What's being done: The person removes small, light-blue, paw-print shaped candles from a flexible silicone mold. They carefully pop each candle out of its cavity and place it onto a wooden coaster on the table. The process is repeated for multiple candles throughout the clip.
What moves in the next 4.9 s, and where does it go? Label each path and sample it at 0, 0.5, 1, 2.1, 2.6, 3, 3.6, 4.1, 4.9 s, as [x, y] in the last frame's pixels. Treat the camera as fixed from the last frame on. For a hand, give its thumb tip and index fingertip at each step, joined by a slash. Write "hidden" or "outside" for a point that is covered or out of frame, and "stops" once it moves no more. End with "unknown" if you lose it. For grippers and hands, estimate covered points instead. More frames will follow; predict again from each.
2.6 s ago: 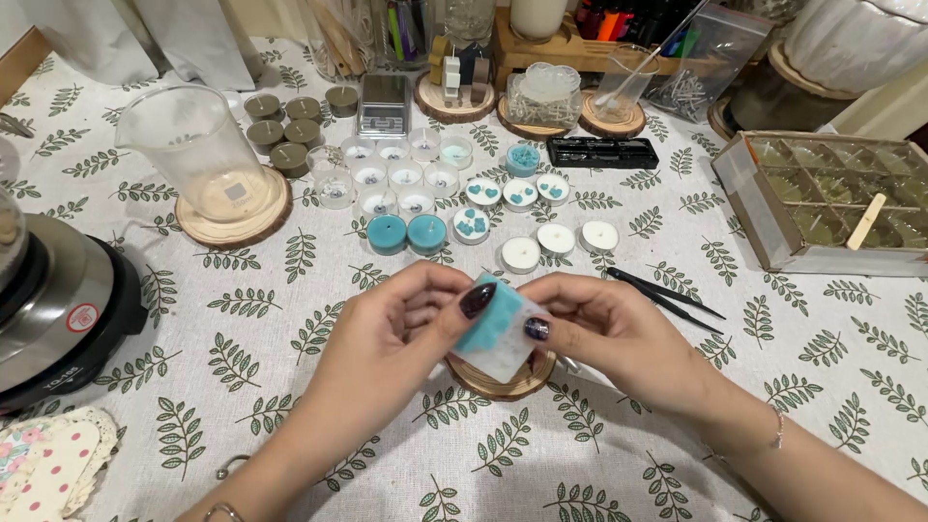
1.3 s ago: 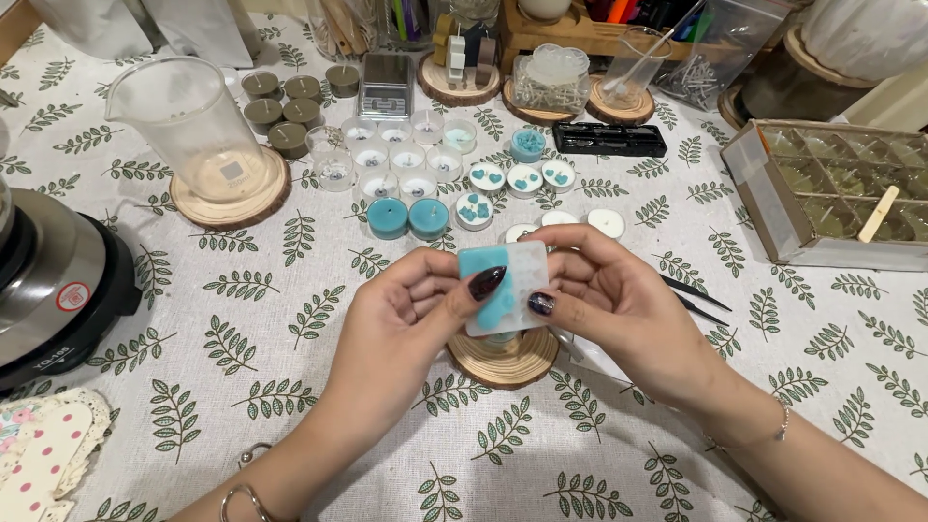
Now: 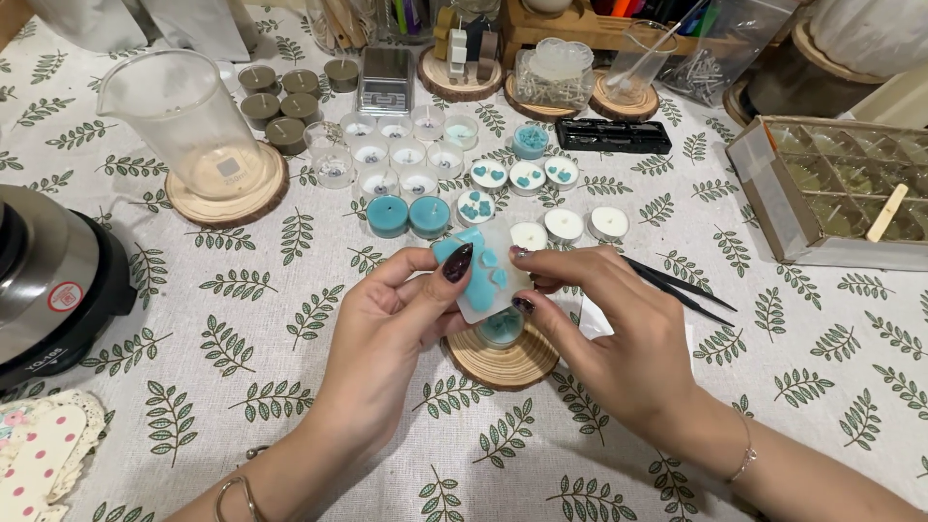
translucent silicone mold with blue wax: [481, 271] [482, 273] [483, 277] [475, 267] [395, 337] [392, 354] hidden hidden [407, 343]
small light-blue wax piece: [497, 277] [498, 280] [498, 285] [565, 354] [565, 354] [557, 335] [514, 324] [494, 292] hidden
left hand: [455, 272]/[467, 269] [458, 273]/[466, 275] [460, 275]/[466, 275] [448, 260]/[456, 264] [391, 316]/[378, 328] [400, 329]/[379, 306] [500, 349]/[513, 320] [484, 313]/[494, 285] [491, 308]/[500, 286]
right hand: [524, 304]/[527, 260] [533, 309]/[512, 268] [526, 309]/[512, 270] [569, 274]/[547, 254] [581, 377]/[551, 338] [557, 351]/[546, 326] [529, 340]/[517, 314] [530, 323]/[523, 276] [532, 296]/[499, 303]

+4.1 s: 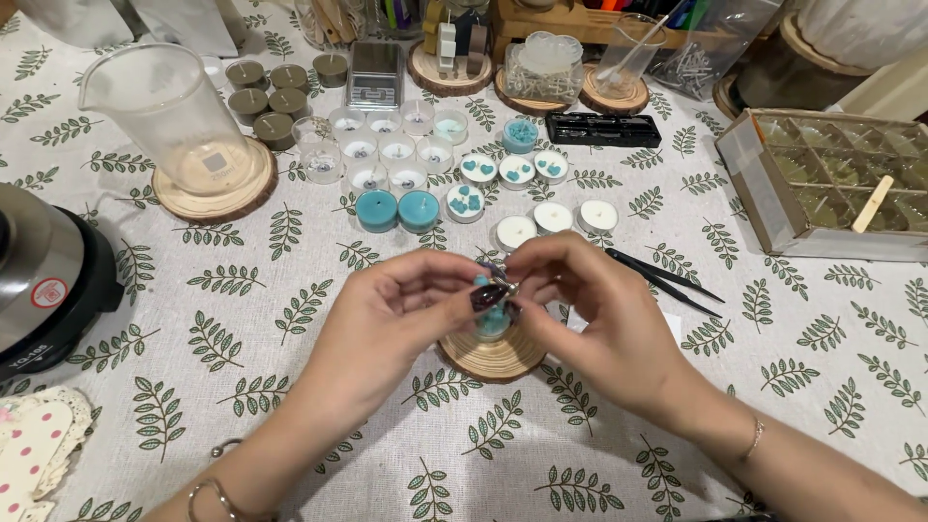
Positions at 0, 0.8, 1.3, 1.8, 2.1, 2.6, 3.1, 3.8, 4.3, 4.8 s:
small light-blue wax piece: [484, 283] hidden hidden [554, 240] [564, 225] [550, 213] [527, 140] [511, 157] stops
left hand: [474, 303]/[485, 276] [482, 298]/[491, 276] [478, 296]/[490, 280] [425, 253]/[435, 239] [416, 244]/[428, 230] [417, 249]/[429, 234] [416, 247]/[428, 237] stops
right hand: [521, 312]/[513, 266] [523, 287]/[490, 294] [525, 287]/[497, 294] [575, 243]/[553, 236] [577, 234]/[567, 218] [561, 225]/[550, 208] [542, 152]/[531, 138] [520, 158]/[518, 146] [533, 155]/[505, 150] [554, 146]/[530, 142]

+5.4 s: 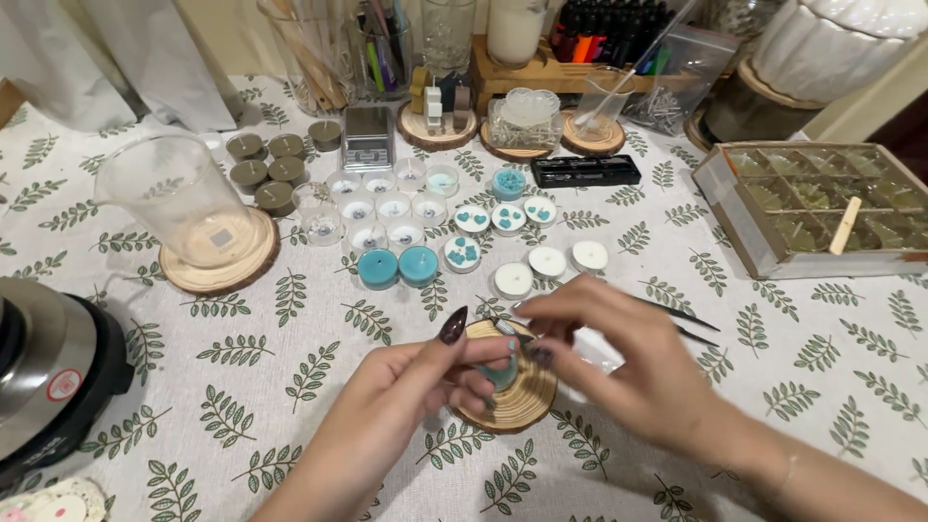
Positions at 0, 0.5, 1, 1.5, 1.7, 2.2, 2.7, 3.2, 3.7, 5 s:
translucent silicone mold with blue wax: [406, 392] [406, 392] [406, 392] [406, 392] [406, 392] [406, 392] [398, 398] [482, 330] [489, 324] [478, 331]
left hand: [453, 337]/[508, 353] [443, 329]/[502, 336] [302, 276]/[311, 257] [332, 280]/[327, 257] [335, 279]/[326, 256] [381, 308]/[375, 275] [404, 474]/[368, 349] [503, 419]/[482, 313] [496, 372]/[489, 302] [466, 351]/[474, 293]
right hand: [549, 351]/[526, 314] [546, 334]/[535, 316] [570, 225]/[565, 224] [521, 180]/[519, 172] [520, 173]/[513, 167] [542, 224]/[538, 220] [517, 357]/[496, 331] [529, 350]/[497, 332] [536, 356]/[503, 346] [529, 341]/[502, 320]

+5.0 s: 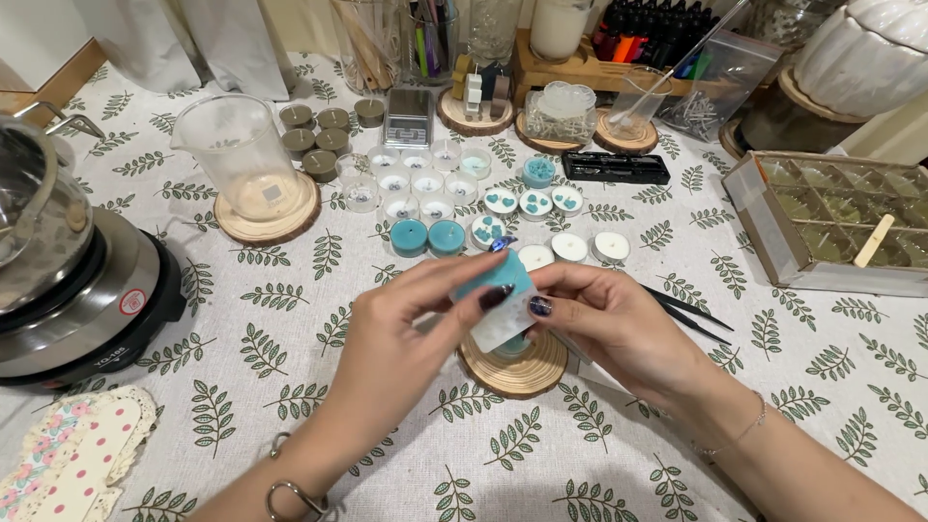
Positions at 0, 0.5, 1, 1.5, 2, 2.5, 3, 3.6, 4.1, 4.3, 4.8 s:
translucent silicone mold with blue wax: [496, 302] [490, 309] [494, 308] [490, 304] [489, 310] [489, 312] [488, 312] [485, 310] [487, 315] [482, 314] [409, 340]
small light-blue wax piece: hidden hidden hidden hidden [510, 285] [510, 286] [511, 287] [504, 285] [507, 294] [507, 298] [549, 263]
left hand: [486, 302]/[498, 255] [467, 280]/[496, 285] [467, 284]/[497, 282] [463, 285]/[491, 283] [467, 288]/[491, 283] [465, 286]/[493, 288] [466, 289]/[493, 286] [464, 284]/[491, 286] [467, 292]/[487, 294] [464, 289]/[486, 295] [424, 308]/[410, 312]
right hand: [543, 307]/[520, 288] [537, 305]/[528, 262] [542, 309]/[554, 273] [538, 308]/[549, 274] [527, 306]/[527, 265] [524, 308]/[513, 265] [527, 316]/[512, 268] [526, 310]/[516, 275] [526, 312]/[514, 284] [524, 315]/[514, 293] [568, 279]/[562, 259]

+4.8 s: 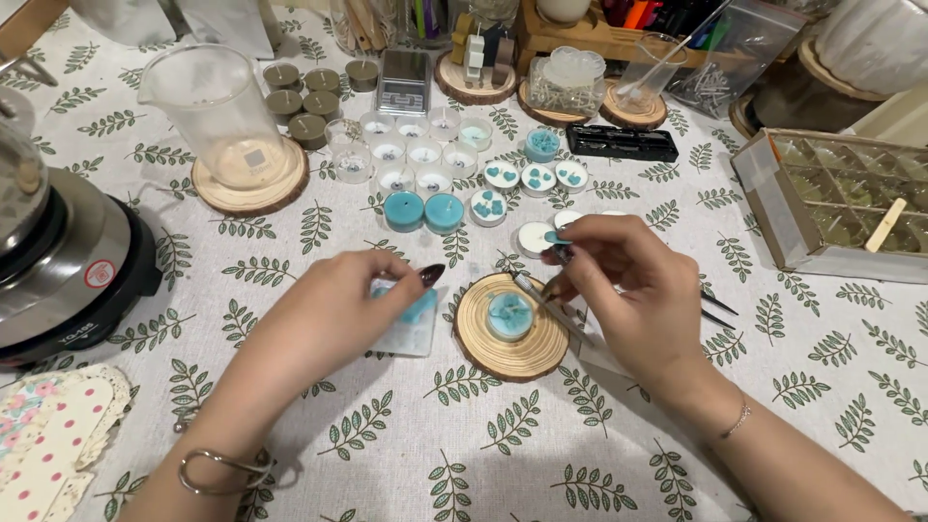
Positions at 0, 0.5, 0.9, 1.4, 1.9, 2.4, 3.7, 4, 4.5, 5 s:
translucent silicone mold with blue wax: [403, 319] [397, 294] [397, 294] [397, 294] [397, 294] [397, 294] hidden hidden hidden hidden
small light-blue wax piece: [554, 239] [510, 267] [499, 288] [506, 288] [512, 286] hidden hidden hidden hidden hidden
left hand: [419, 286]/[405, 290] [436, 258]/[444, 240] [469, 284]/[482, 269] [484, 294]/[494, 284] [481, 297]/[496, 280] [432, 245]/[454, 234] [436, 251]/[462, 246] [464, 279]/[490, 273] [477, 281]/[499, 265] [483, 284]/[505, 266]
right hand: [574, 257]/[568, 235] [541, 277]/[522, 260] [525, 291]/[509, 277] [528, 300]/[517, 254] [529, 295]/[519, 254] [539, 301]/[526, 277] [553, 306]/[518, 293] [539, 290]/[512, 282] [531, 286]/[509, 279] [531, 278]/[509, 281]

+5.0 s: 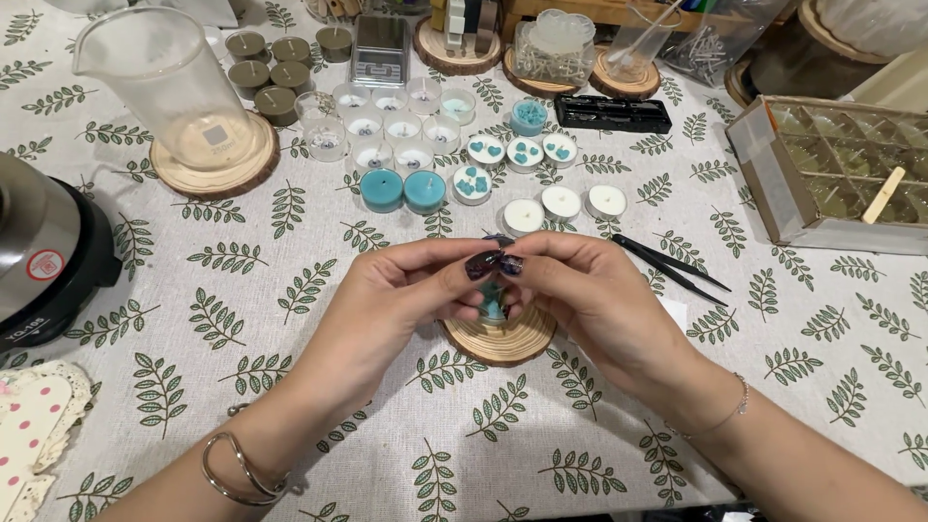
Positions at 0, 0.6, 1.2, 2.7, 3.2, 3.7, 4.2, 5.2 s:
small light-blue wax piece: hidden hidden [443, 234] [490, 267] [491, 270] [516, 254] [541, 237] [482, 144]
left hand: [469, 268]/[492, 249] [460, 265]/[490, 250] [421, 236]/[456, 228] [461, 265]/[481, 253] [463, 268]/[482, 260] [464, 272]/[473, 251] [437, 241]/[463, 257] [390, 213]/[435, 204]
right hand: [519, 261]/[496, 264] [521, 271]/[502, 261] [502, 317]/[503, 301] [512, 284]/[505, 260] [503, 293]/[503, 270] [502, 283]/[493, 256] [544, 255]/[544, 235] [495, 156]/[487, 140]

